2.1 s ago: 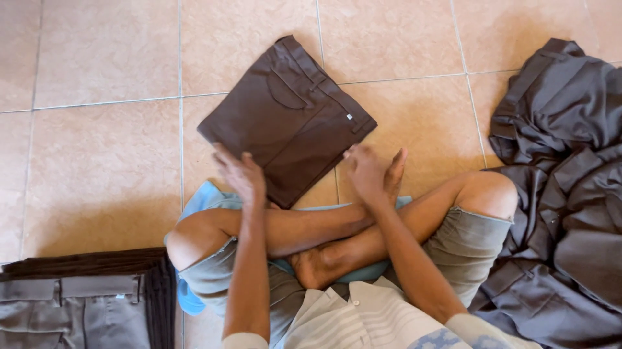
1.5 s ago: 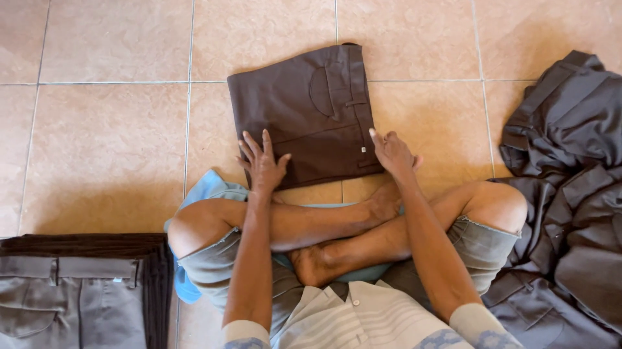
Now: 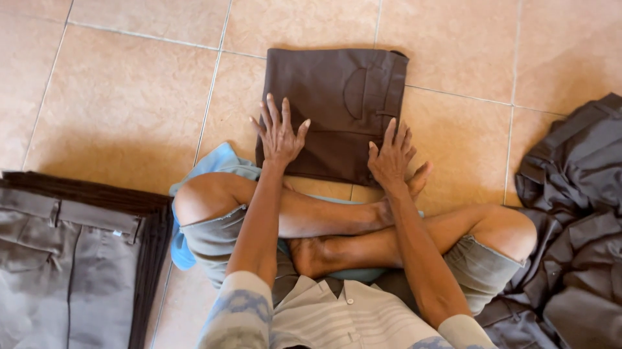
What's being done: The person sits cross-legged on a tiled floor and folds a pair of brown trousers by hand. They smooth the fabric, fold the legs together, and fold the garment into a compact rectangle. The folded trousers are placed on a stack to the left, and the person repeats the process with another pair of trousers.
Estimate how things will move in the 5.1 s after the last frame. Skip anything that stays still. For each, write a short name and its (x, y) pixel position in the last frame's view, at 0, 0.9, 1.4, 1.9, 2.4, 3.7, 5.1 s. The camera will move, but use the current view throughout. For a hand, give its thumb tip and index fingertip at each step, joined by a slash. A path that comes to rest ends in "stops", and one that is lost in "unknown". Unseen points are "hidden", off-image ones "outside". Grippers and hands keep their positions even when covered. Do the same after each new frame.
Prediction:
folded brown trousers: (332, 114) (334, 114) (334, 111) (335, 121) (337, 118) (336, 115) outside
left hand: (309, 124)/(285, 102) (341, 167)/(325, 120) (339, 169)/(325, 122) (280, 137)/(264, 128) (311, 140)/(294, 114) (289, 126)/(261, 121) outside
right hand: (373, 144)/(396, 121) (354, 152)/(378, 125) (349, 156)/(367, 130) (381, 148)/(401, 146) (363, 149)/(384, 129) (383, 136)/(401, 143) (82, 176)/(109, 171)

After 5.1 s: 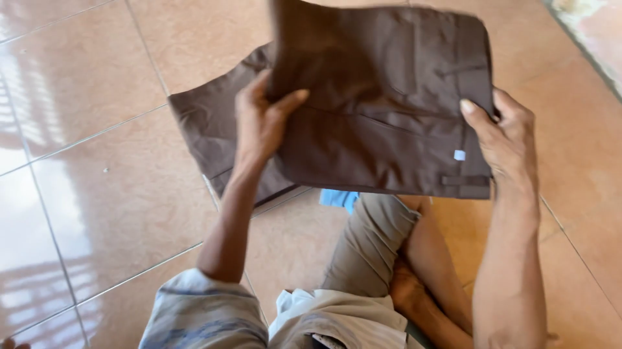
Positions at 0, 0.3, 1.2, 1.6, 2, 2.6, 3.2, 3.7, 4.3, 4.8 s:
folded brown trousers: (381, 99) (245, 89) (252, 110) (253, 102) (253, 101) (258, 105) (311, 123) stops
left hand: (306, 96)/(296, 85) (187, 128)/(174, 128) (253, 146)/(219, 126) (258, 152)/(220, 132) (259, 152)/(219, 133) (260, 156)/(222, 138) (391, 161)/(373, 120) outside outside outside
right hand: (465, 105)/(472, 116) (326, 74)/(341, 65) (311, 113)/(322, 92) (316, 115)/(322, 93) (316, 113)/(321, 91) (316, 114)/(324, 93) (453, 171)/(482, 156) outside outside outside

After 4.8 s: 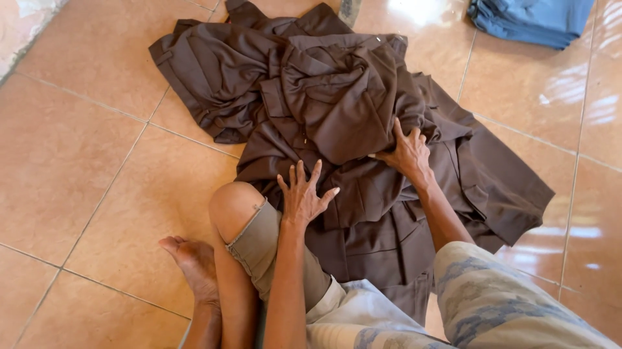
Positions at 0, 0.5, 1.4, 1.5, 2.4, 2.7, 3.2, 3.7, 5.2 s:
brown trousers: (348, 105) (352, 129) (318, 148) (304, 156) outside outside outside outside outside
left hand: (338, 189)/(319, 161) (326, 173)/(303, 166) (294, 174)/(282, 159) (266, 173)/(248, 155) outside (143, 335)/outside outside outside outside
right hand: (373, 160)/(396, 119) (329, 224)/(333, 221) (342, 178)/(339, 164) (328, 171)/(333, 158) outside (148, 290)/(144, 225) outside (178, 313)/(184, 307) (122, 345)/(132, 317)

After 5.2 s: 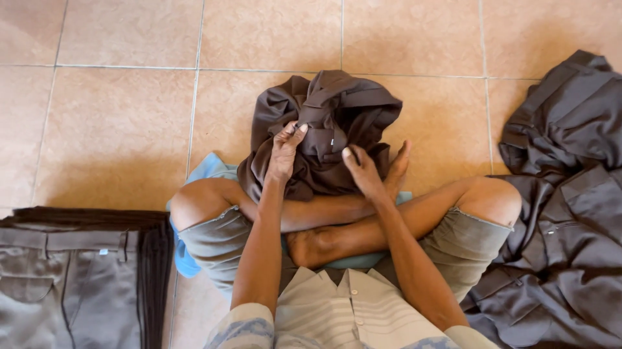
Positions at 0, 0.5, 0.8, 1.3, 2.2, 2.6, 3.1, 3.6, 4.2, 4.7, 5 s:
brown trousers: (316, 134) (318, 134) (327, 134) (328, 129) (311, 129) (324, 123) (323, 134) (239, 109) (267, 112) (286, 110) (290, 122)
left hand: (307, 126)/(309, 122) (312, 131)/(302, 116) (347, 160)/(340, 139) (358, 158)/(343, 106) (240, 104)/(251, 113) (367, 122)/(368, 108) (369, 143)/(377, 125) (148, 115)/(141, 124) (127, 121)/(126, 124) (120, 134)/(106, 142) (123, 134)/(109, 146)
right hand: (343, 153)/(349, 147) (372, 145)/(373, 141) (411, 123)/(398, 125) (380, 149)/(382, 138) (383, 166)/(383, 150) (390, 142)/(389, 159) (380, 149)/(377, 138) (314, 189)/(319, 146) (446, 119)/(457, 88) (402, 129)/(398, 122) (388, 146)/(385, 112)

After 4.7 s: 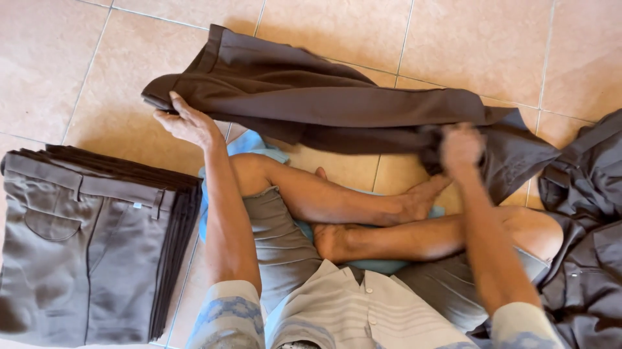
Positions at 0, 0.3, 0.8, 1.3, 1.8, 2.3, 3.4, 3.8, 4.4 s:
brown trousers: (340, 105) (342, 118) (355, 115) (351, 117) (345, 122) (348, 117) (353, 122) (353, 119) (349, 116)
left hand: (175, 95)/(158, 100) (175, 96)/(158, 104) (182, 98)/(165, 109) (180, 107)/(168, 116) (170, 106)/(154, 118) (167, 112)/(153, 123) (172, 108)/(155, 121) (174, 112)/(169, 121) (170, 110)/(153, 123)
right hand: (448, 146)/(444, 138) (432, 160)/(437, 126) (414, 143)/(427, 146) (406, 106)/(400, 97) (388, 185)/(390, 180) (404, 153)/(412, 143) (411, 178)/(406, 170) (406, 159)/(413, 148) (402, 164)/(401, 161)

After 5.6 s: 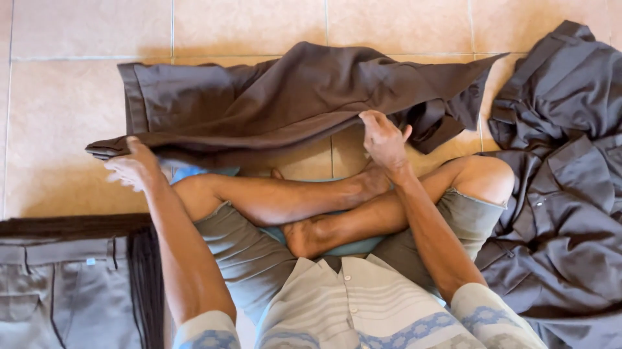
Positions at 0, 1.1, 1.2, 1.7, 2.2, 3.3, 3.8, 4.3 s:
brown trousers: (301, 102) (226, 76) (214, 75) (205, 81) (212, 108) (272, 92) (261, 81) (263, 83)
left hand: (123, 141)/(103, 156) (162, 66)/(174, 45) (136, 61)/(150, 39) (124, 63)/(133, 35) (134, 92)/(145, 74) (279, 147)/(267, 115) (252, 137)/(231, 105) (256, 137)/(233, 105)
right hand: (375, 126)/(362, 113) (364, 91)/(366, 86) (363, 85)/(369, 87) (361, 119)/(366, 107) (375, 117)/(371, 110) (384, 128)/(390, 114) (389, 93)/(402, 88) (393, 99)/(401, 97)

